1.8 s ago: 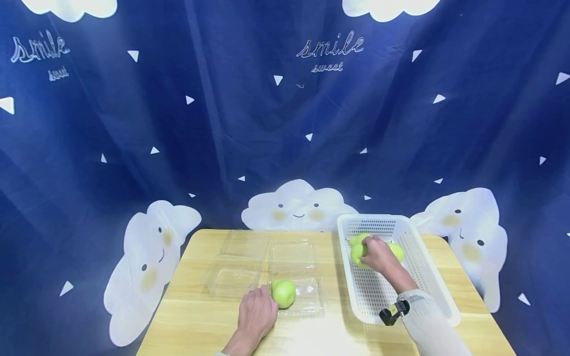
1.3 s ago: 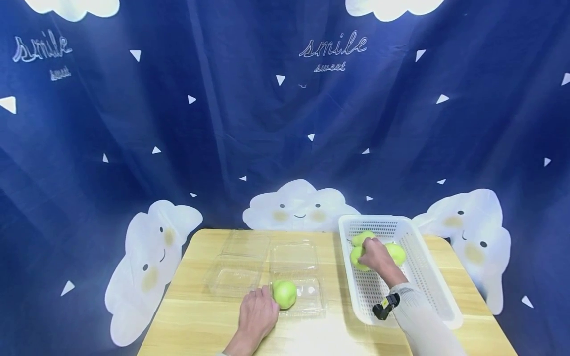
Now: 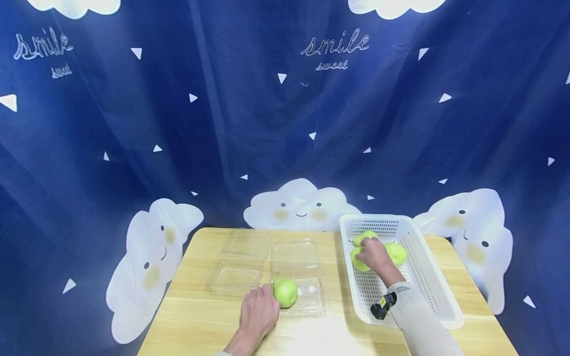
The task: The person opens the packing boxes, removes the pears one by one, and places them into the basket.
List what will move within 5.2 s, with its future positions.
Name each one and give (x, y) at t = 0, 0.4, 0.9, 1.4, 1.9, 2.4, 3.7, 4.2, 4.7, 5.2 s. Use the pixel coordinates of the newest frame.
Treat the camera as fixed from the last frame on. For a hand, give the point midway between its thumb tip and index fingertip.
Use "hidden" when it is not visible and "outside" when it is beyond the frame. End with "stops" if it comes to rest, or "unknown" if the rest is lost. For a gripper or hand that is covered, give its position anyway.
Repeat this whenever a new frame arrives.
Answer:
right hand: (360, 253) (358, 249) (345, 244) (321, 256) (300, 277) (288, 289) stops

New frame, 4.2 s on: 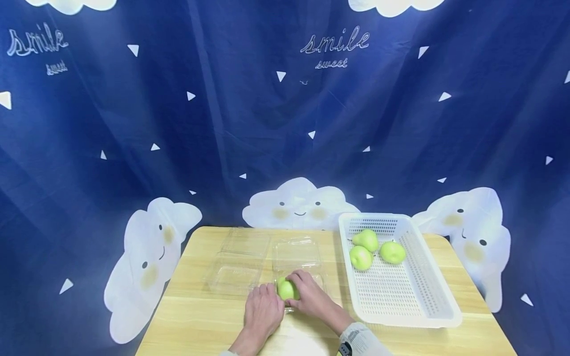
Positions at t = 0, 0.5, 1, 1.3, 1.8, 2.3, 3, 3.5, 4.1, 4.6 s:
green pear: (288, 289) (290, 288) (290, 288) (292, 284) (295, 279) (299, 270) (323, 253) (330, 232) stops
right hand: (284, 293) (287, 293) (287, 292) (289, 289) (292, 283) (297, 274) (327, 253) (333, 249) (327, 237) (326, 231)

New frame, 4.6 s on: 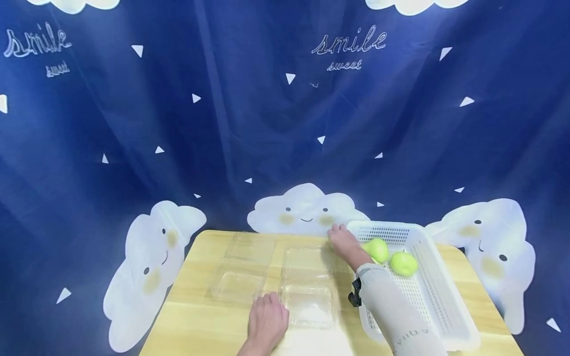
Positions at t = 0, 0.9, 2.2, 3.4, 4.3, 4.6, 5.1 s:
green pear: (337, 239) (339, 232) (331, 231) (380, 250) (396, 270) (398, 275) (399, 280)
right hand: (334, 239) (332, 240) (330, 236) (383, 250) (401, 269) (403, 276) (404, 280)

